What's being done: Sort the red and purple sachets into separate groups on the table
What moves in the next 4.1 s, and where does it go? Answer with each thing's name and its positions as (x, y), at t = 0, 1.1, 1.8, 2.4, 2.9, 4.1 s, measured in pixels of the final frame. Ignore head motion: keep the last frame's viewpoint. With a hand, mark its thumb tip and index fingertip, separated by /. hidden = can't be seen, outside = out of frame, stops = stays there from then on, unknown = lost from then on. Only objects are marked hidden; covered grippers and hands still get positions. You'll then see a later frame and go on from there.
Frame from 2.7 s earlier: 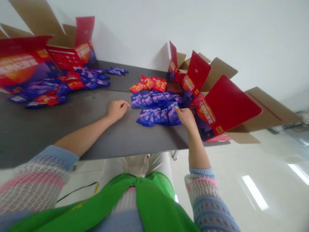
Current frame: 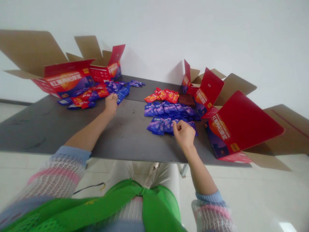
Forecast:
purple sachet: hidden (151, 116) (171, 110) (177, 125) (177, 125) hidden
right hand: (174, 122)/(177, 131) (147, 118)/(151, 118) (169, 111)/(172, 108) (175, 124)/(181, 126) (179, 119)/(182, 117) (149, 125)/(149, 125)

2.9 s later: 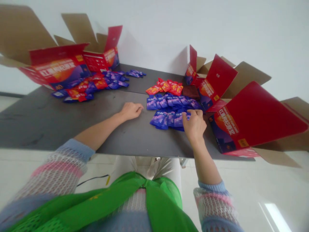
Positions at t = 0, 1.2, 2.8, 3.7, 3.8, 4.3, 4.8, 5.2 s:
purple sachet: hidden (96, 83) (162, 103) (144, 118) (145, 116) (147, 116) (153, 107) (160, 103)
left hand: (139, 110)/(142, 109) (112, 86)/(112, 88) (147, 115)/(150, 112) (137, 96)/(137, 104) (137, 97)/(139, 107) (144, 103)/(143, 112) (155, 123)/(154, 128) (152, 113)/(147, 121)
right hand: (184, 113)/(187, 111) (153, 120)/(152, 120) (161, 105)/(160, 107) (147, 118)/(148, 120) (149, 116)/(150, 118) (152, 114)/(157, 121) (159, 109)/(159, 117) (164, 107)/(165, 114)

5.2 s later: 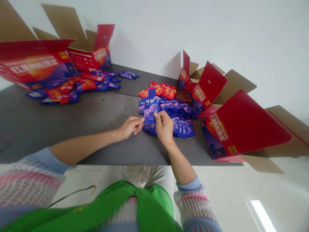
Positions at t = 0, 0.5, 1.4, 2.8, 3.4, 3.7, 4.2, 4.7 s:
purple sachet: (152, 108) (169, 122) hidden hidden hidden hidden hidden hidden
red sachet: (56, 95) (56, 95) (56, 95) (141, 123) (145, 119) (144, 117) (139, 124) (135, 118)
left hand: (144, 118)/(138, 127) (121, 100)/(124, 107) (76, 94)/(57, 90) (133, 121)/(136, 120) (133, 109)/(133, 107) (146, 128)/(145, 122) (140, 117)/(139, 120) (133, 107)/(131, 113)
right hand: (156, 112)/(157, 120) (168, 121)/(172, 122) (164, 114)/(166, 115) (142, 127)/(144, 115) (141, 124)/(144, 120) (145, 125)/(145, 119) (140, 132)/(140, 120) (140, 124)/(142, 129)

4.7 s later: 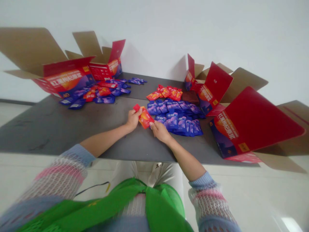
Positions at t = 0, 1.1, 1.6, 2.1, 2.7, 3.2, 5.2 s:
red sachet: (145, 118) (175, 93) (175, 94) (177, 94) stops
purple sachet: (106, 100) (106, 100) (106, 100) (106, 96) (114, 107) (119, 110) (138, 115)
left hand: (142, 109)/(141, 114) (140, 104)/(141, 104) (139, 101)/(139, 101) (115, 97)/(113, 96) (132, 110)/(130, 114) (125, 104)/(115, 108) (132, 104)/(134, 111)
right hand: (149, 123)/(151, 129) (179, 90)/(176, 94) (174, 93)/(183, 91) (179, 94)/(180, 98) (180, 112)/(180, 109) (175, 122)/(173, 120) (143, 124)/(146, 129)

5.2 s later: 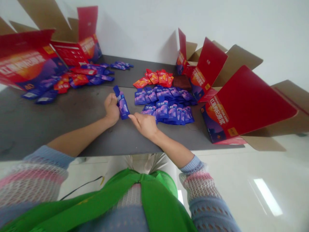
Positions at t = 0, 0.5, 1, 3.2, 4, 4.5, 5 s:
purple sachet: (123, 106) (133, 113) hidden hidden hidden hidden hidden
purple sachet: (47, 98) (47, 98) (47, 98) (55, 98) (149, 99) (145, 98) (144, 97)
left hand: (114, 93)/(119, 102) (127, 101)/(127, 108) (136, 109)/(133, 106) (67, 105)/(62, 106) (146, 109)/(143, 110) (141, 106)/(139, 110) (142, 107)/(139, 110)

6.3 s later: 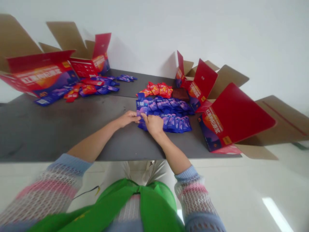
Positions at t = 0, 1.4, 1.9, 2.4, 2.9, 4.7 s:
purple sachet: (45, 101) (45, 101) (45, 101) (49, 102) (70, 95) (143, 112)
left hand: (141, 120)/(141, 121) (120, 103)/(121, 102) (57, 101)/(36, 97) (61, 110)/(39, 106) (75, 101)/(65, 96) unknown
right hand: (141, 115)/(147, 122) (148, 120)/(151, 120) (156, 119)/(155, 118) (153, 115)/(152, 115) (145, 114)/(143, 113) (140, 117)/(142, 113)

